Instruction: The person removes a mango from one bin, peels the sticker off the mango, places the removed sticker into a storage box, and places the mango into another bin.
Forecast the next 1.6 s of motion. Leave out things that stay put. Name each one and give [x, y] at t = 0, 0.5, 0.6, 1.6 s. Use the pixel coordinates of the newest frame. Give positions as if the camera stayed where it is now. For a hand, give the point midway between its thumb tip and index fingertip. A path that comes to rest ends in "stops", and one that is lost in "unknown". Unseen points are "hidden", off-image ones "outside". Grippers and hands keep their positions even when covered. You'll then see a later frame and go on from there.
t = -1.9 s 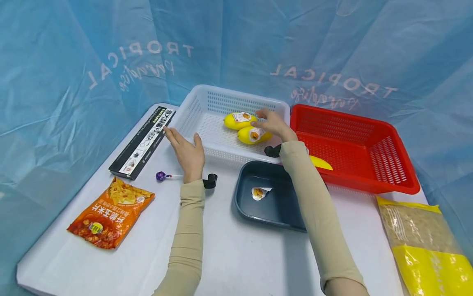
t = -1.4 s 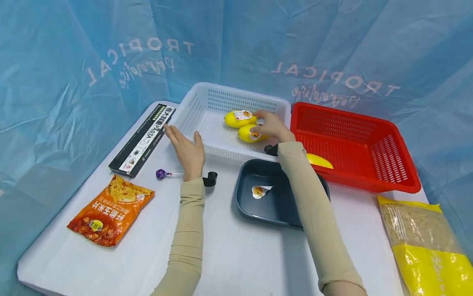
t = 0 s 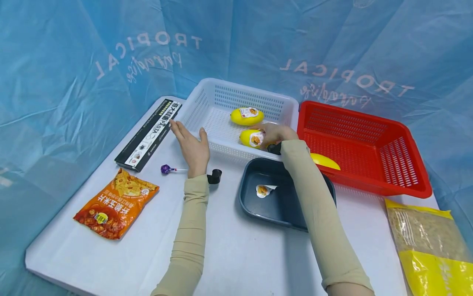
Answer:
yellow mango: [256, 138] [253, 133] [253, 131] [258, 112]
white and orange fruit sticker: [256, 139] [252, 131] [252, 129] [257, 108]
right hand: [250, 139] [245, 131] [245, 129] [254, 109]

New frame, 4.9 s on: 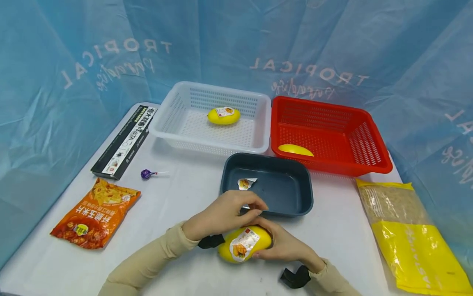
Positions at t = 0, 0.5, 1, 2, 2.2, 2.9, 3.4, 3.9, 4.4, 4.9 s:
white and orange fruit sticker: [244, 244] [248, 241] [248, 241] [246, 204] [245, 193] [248, 195] [250, 200] stops
left hand: [258, 212] [252, 226] [249, 225] [242, 190] [240, 186] [243, 192] [249, 196] [254, 195] [255, 206] [247, 226]

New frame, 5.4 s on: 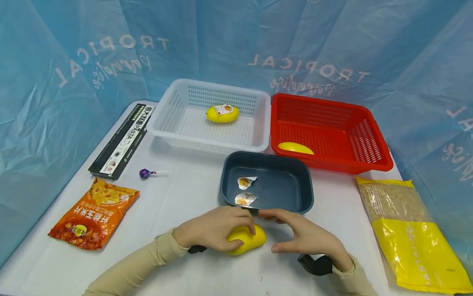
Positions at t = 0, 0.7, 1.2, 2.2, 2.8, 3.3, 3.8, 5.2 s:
yellow mango: [242, 239] [244, 242] [255, 238] [260, 244] [268, 226] [272, 211] [283, 166] [297, 130]
left hand: [242, 237] [247, 243] [256, 246] [258, 251] [266, 234] [271, 218] [281, 172] [295, 131]
right hand: [259, 230] [289, 182] [336, 150] [360, 157] [367, 159] [373, 161] stops

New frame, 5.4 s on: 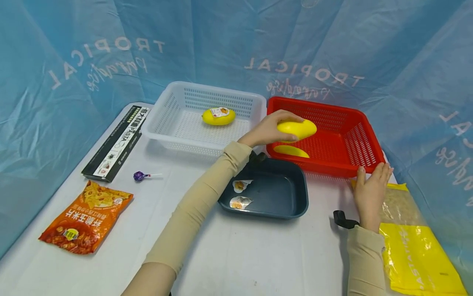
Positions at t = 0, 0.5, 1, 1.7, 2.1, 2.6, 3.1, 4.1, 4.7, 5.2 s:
yellow mango: [296, 130] [299, 126] [305, 129] [299, 132] [296, 136] [295, 139] stops
left hand: [294, 130] [296, 122] [302, 124] [297, 125] [296, 129] [293, 132] [296, 126] [303, 125] [297, 126] [280, 130]

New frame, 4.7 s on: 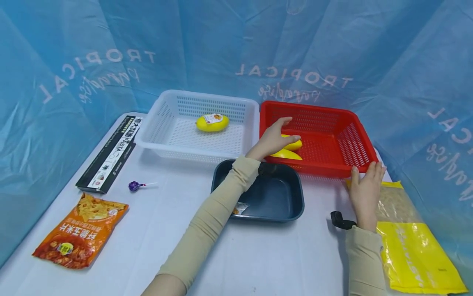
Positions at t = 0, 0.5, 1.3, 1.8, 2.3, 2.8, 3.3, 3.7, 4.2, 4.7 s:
left hand: [290, 129] [272, 134] [218, 135] [193, 132] [163, 130] [148, 134] stops
right hand: [359, 165] [358, 164] [348, 164] [326, 163] [312, 166] [293, 170] [275, 160] [256, 144] [236, 135] [221, 130]

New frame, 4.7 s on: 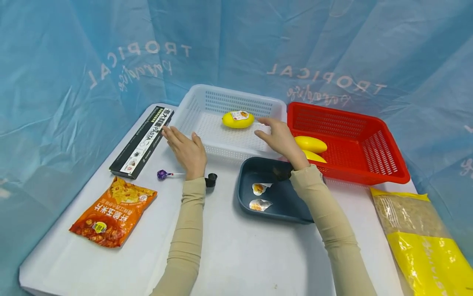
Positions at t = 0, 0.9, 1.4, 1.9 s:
right hand: [250, 127] [239, 117] [238, 111] [234, 112]

